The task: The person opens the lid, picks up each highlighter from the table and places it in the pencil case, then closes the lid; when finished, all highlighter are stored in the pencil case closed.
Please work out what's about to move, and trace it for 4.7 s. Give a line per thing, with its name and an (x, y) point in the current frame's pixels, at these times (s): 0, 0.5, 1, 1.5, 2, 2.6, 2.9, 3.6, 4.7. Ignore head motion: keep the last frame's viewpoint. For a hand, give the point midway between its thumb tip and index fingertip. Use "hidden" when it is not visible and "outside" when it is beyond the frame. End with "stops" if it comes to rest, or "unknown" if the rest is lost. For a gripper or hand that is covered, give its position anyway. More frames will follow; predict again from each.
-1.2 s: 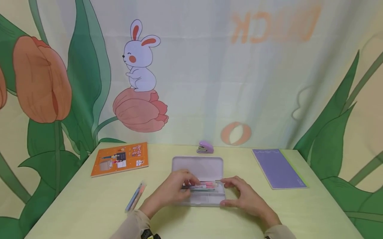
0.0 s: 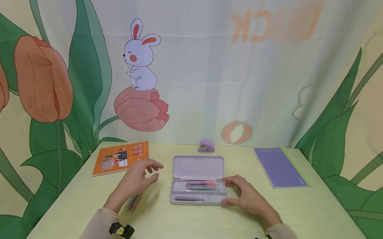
blue highlighter: (133, 199) (133, 199) (134, 193) (133, 188) (140, 181) (177, 182) (190, 185) (192, 194) (191, 195)
left hand: (163, 167) (144, 179) (142, 184) (139, 182) (149, 176) (180, 178) (190, 181) (191, 183) (152, 180)

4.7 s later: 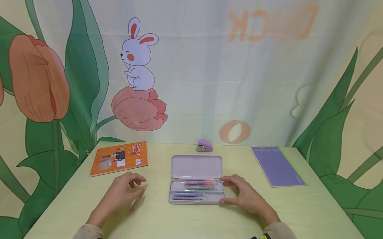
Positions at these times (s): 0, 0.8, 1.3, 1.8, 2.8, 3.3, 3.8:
orange highlighter: (138, 199) (138, 196) (140, 190) (163, 180) (192, 196) stops
left hand: (150, 180) (148, 188) (149, 184) (167, 175) (193, 185) (177, 172) (175, 178)

